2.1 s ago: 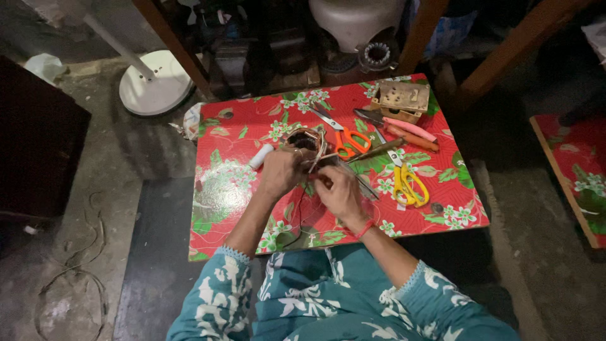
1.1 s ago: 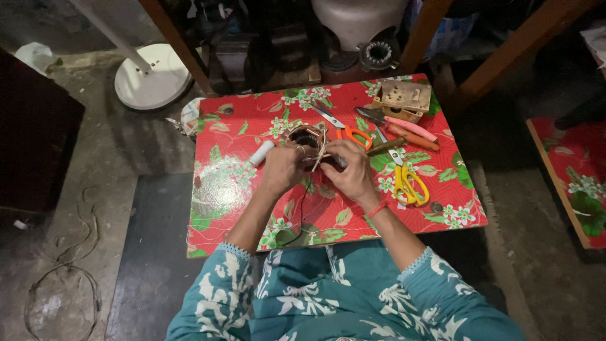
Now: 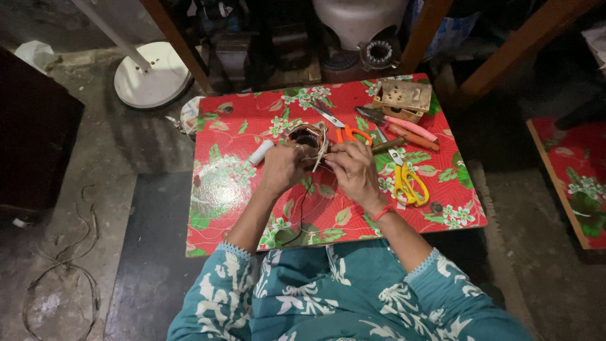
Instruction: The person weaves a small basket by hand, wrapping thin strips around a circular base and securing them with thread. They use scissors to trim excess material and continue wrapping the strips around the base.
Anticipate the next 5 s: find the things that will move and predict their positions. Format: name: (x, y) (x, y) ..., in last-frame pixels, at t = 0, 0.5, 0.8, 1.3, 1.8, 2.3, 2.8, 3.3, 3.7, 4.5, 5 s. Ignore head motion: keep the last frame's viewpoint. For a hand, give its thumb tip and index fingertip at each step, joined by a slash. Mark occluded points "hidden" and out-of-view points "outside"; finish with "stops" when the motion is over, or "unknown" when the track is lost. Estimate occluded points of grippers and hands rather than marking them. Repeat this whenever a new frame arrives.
round wire-wound ring (basket-like stator) with white strips: (307, 145) (308, 145) (308, 144) (307, 145) (305, 142) (320, 147) stops
thin dark wire needle with white thread: hidden (370, 180) (373, 180) (370, 180) (359, 196) (348, 211) stops
right hand: (330, 161)/(331, 158) (321, 158)/(329, 162) (323, 164)/(329, 167) (318, 172)/(323, 172) (317, 119)/(316, 111) (330, 141)/(335, 135) (337, 163)/(328, 154) (335, 157)/(326, 155) (331, 161)/(328, 156) (322, 169)/(327, 163) (323, 166)/(325, 159)

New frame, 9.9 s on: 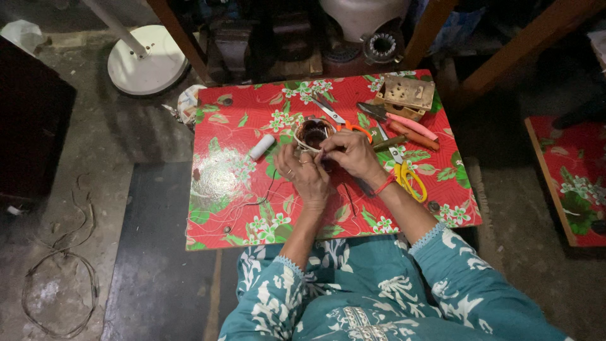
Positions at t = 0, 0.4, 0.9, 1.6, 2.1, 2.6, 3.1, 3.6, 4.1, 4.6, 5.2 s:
left hand: (316, 154)/(309, 155) (320, 157)/(313, 154) (321, 176)/(323, 154) (315, 154)/(316, 148) (318, 154)/(317, 146) (318, 157)/(317, 149) (311, 165)/(318, 149) (314, 163)/(316, 152) (308, 160)/(316, 147) (308, 157)/(315, 148) (311, 163)/(315, 150)

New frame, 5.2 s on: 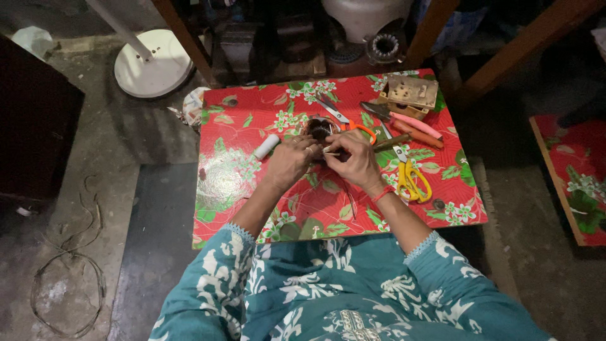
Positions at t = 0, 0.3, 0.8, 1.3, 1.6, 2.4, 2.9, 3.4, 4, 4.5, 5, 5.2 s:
right hand: (327, 156)/(332, 149) (328, 157)/(333, 149) (331, 154)/(331, 145) (328, 149)/(328, 145) (327, 149)/(327, 146) (327, 148)/(326, 147) (336, 175)/(334, 172) (353, 178)/(350, 174) (347, 198)/(349, 192) (370, 188)/(371, 188) (367, 218)/(367, 220) (324, 285)/(328, 288)

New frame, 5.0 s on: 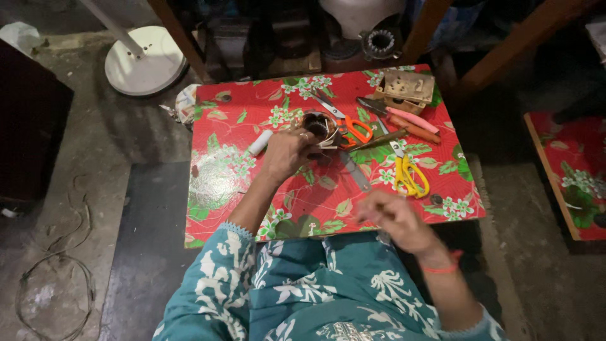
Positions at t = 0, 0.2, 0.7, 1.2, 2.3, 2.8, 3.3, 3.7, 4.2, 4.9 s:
thin dark wire needle with white thread: hidden hidden hidden (366, 163) (370, 167) hidden hidden hidden hidden (375, 173)
left hand: (317, 152)/(314, 146) (315, 148)/(313, 142) (316, 146)/(315, 141) (312, 149)/(313, 143) (315, 147)/(313, 141) (310, 146)/(312, 137) (304, 145)/(314, 139) (307, 146)/(314, 140) stops
right hand: (365, 214)/(364, 216) (322, 282)/(326, 286) (322, 172)/(320, 178) (343, 154)/(342, 154) (330, 164)/(334, 165) (338, 155)/(342, 159) (330, 162)/(333, 164) (334, 183)/(341, 179) (323, 157)/(330, 152) (326, 148)/(330, 149)

